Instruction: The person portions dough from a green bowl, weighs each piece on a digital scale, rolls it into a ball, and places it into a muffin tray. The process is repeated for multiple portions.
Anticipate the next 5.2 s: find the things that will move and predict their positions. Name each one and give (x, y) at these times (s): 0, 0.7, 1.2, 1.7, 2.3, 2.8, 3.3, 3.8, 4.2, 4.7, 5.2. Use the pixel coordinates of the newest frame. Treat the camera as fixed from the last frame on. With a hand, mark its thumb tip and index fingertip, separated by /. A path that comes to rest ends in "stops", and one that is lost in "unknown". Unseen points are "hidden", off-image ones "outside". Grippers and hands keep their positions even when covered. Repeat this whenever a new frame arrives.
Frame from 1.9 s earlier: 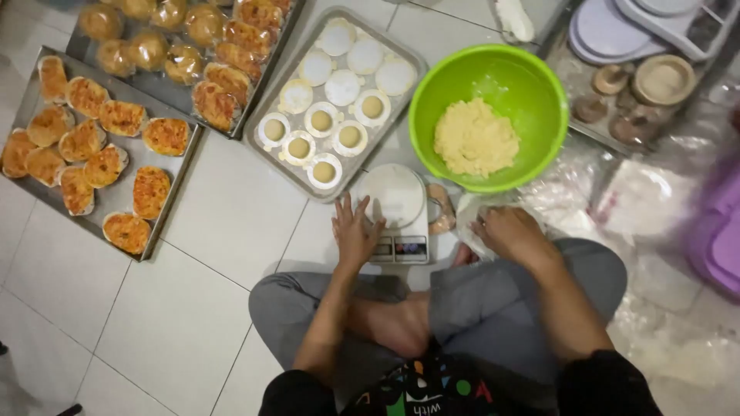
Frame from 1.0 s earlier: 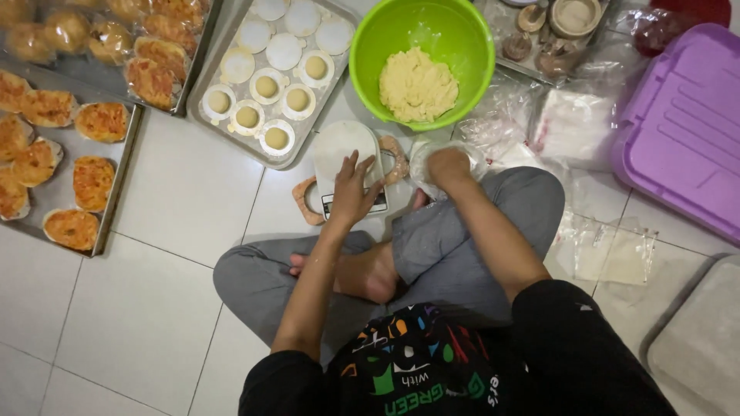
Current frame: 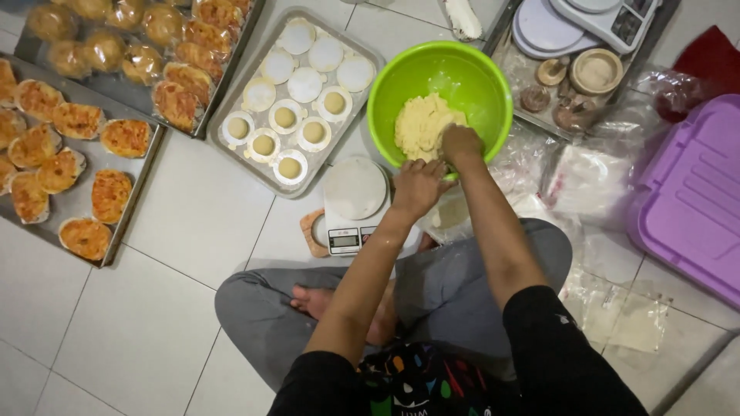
small dough portion: hidden (457, 136) (462, 145) (463, 113) (424, 160) (364, 181) (351, 186) stops
green plastic bowl: (439, 110) (451, 123) stops
large lump of yellow dough: (427, 126) (432, 125) (439, 127) (444, 142) (444, 142) (444, 142) (431, 139) (426, 139) (426, 139) (429, 140) (434, 141)
left hand: (453, 181)/(442, 168) (457, 169)/(434, 119) (448, 143)/(451, 127) (472, 149)/(431, 98) (421, 160)/(419, 150) (373, 179)/(372, 170) (402, 194)/(391, 173) (443, 211)/(427, 180) (418, 185)/(387, 161) (348, 185)/(332, 168) (303, 182)/(307, 172)
right hand: (447, 140)/(452, 141) (457, 145)/(461, 129) (465, 148)/(462, 138) (489, 129)/(472, 109) (430, 158)/(435, 146) (439, 144)/(445, 126) (442, 154)/(435, 149) (432, 134)/(437, 129) (433, 167)/(408, 155) (426, 160)/(432, 136) (456, 161)/(451, 160)

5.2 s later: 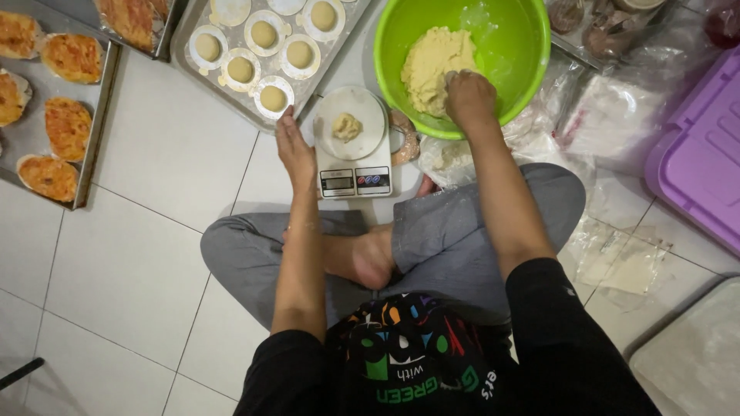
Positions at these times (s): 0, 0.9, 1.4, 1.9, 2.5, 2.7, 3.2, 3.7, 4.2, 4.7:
small dough portion: (346, 127) (347, 125) (355, 126) (372, 108) (375, 121) (380, 126) (378, 132) (376, 125) (383, 121) (377, 131)
left hand: (285, 119)/(289, 107) (339, 125)/(336, 115) (354, 135)/(327, 94) (341, 136)/(366, 100) (365, 130)/(316, 84) (369, 131)/(330, 87) (366, 131)/(369, 116) (367, 131)/(354, 128) (367, 134)/(351, 103) (374, 140)/(357, 103)
right hand: (461, 96)/(455, 94) (429, 102)/(435, 77) (387, 113)/(390, 92) (387, 110)/(386, 104) (383, 137)/(380, 85) (380, 133)/(380, 117) (373, 149)/(378, 122) (380, 140)/(384, 112) (386, 121)/(390, 95) (383, 137)/(384, 93)

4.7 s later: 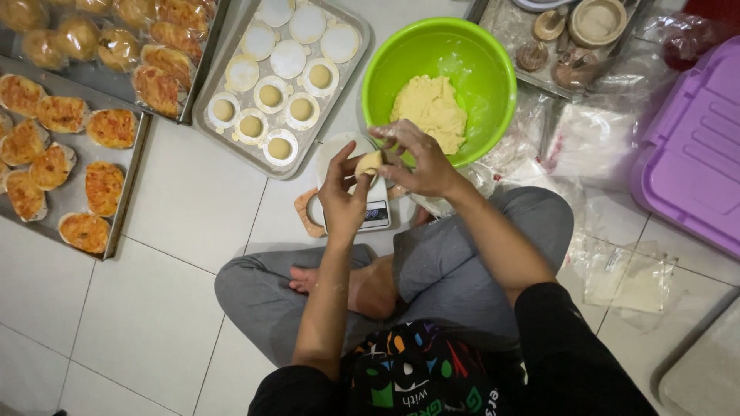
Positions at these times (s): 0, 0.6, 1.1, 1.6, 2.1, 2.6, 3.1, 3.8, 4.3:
small dough portion: (369, 164) (362, 165) (367, 152) (360, 166) (356, 156) (355, 163) (362, 167) (365, 173) (361, 158)
left hand: (370, 174)/(352, 143) (356, 169)/(346, 138) (350, 172)/(367, 138) (354, 168)/(346, 138) (356, 163)/(347, 137) (356, 166)/(354, 144) (356, 165)/(355, 143) (347, 162)/(362, 149) (325, 158)/(349, 138)
right hand: (377, 170)/(375, 132) (373, 167)/(369, 154) (381, 155)/(377, 154) (371, 176)/(370, 176) (371, 172)/(370, 156) (364, 180)/(361, 173) (372, 175)/(371, 157) (371, 171)/(374, 162) (369, 168)/(365, 141)

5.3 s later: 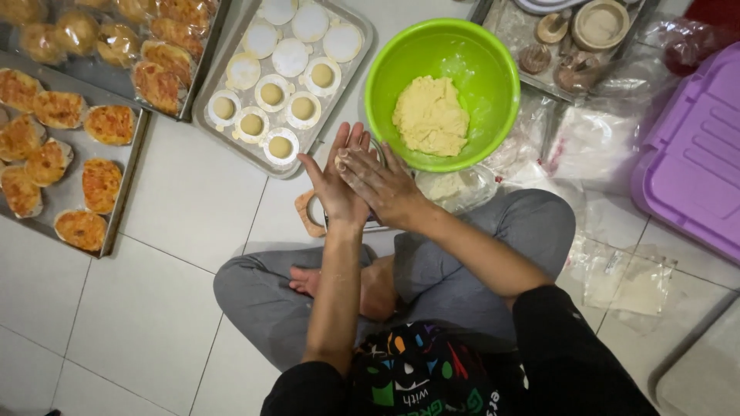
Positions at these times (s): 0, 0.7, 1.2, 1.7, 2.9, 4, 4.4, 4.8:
small dough portion: (345, 162) (357, 166) (361, 181) (346, 184) (351, 187) (372, 161) (393, 164) (384, 161)
left hand: (296, 157)/(346, 125) (301, 164)/(347, 130) (304, 153)/(336, 119) (292, 159)/(331, 133) (319, 152)/(337, 140) (325, 127)/(372, 104) (324, 137)/(348, 110) (351, 126)/(382, 121)
right hand: (360, 191)/(336, 171) (379, 198)/(363, 146) (357, 191)/(356, 165) (413, 184)/(418, 180) (433, 192)/(442, 192) (391, 180)/(373, 154) (390, 176)/(401, 135) (401, 162)/(401, 126)

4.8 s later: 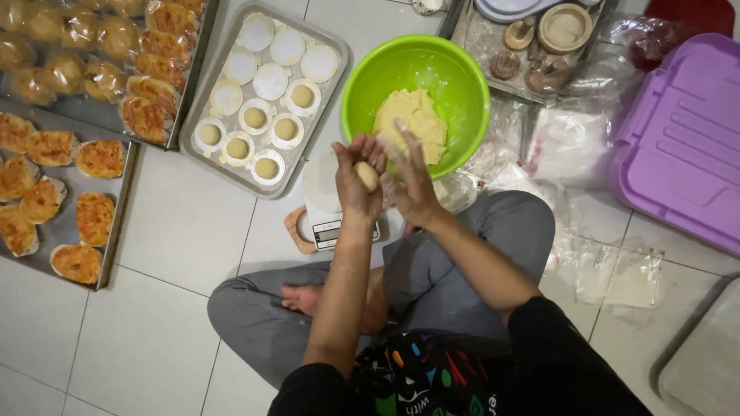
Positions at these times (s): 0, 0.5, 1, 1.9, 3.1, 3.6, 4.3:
small dough portion: (367, 176) (393, 189) (391, 197) (364, 187) (385, 167) (370, 168) (376, 169)
left hand: (332, 145)/(362, 137) (346, 163)/(391, 143) (351, 168)/(392, 145) (326, 152)/(354, 136) (358, 169)/(367, 144) (375, 162)/(370, 147) (372, 161)/(353, 144)
right hand: (382, 176)/(379, 140) (422, 148)/(401, 110) (383, 188)/(388, 136) (372, 224)/(371, 161) (383, 181)/(386, 147) (395, 162)/(400, 129) (385, 182)/(389, 142)

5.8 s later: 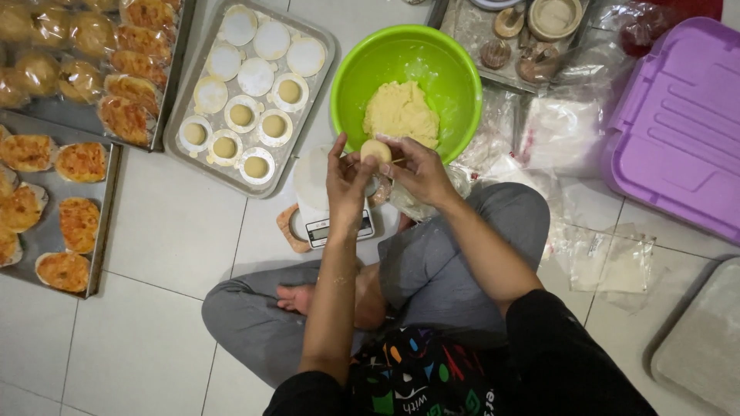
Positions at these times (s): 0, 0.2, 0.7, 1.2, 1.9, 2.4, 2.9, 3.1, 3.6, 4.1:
small dough portion: (375, 154) (379, 160) (388, 157) (391, 160) (378, 156) (381, 151) (380, 153) (383, 156) (386, 151) (371, 151)
left hand: (375, 157)/(344, 135) (383, 161)/(352, 134) (385, 165)/(356, 136) (383, 158)/(368, 136) (387, 156)/(366, 137) (379, 148)/(367, 135) (379, 150)/(376, 144) (370, 152)/(374, 148) (366, 163)/(362, 140) (351, 157)/(351, 141)
right hand: (380, 168)/(381, 138) (379, 179)/(379, 137) (392, 165)/(389, 132) (391, 172)/(385, 149) (396, 164)/(387, 128) (383, 167)/(386, 141) (385, 167)/(388, 131) (384, 162)/(386, 134) (395, 150)/(389, 125) (386, 168)/(386, 140)

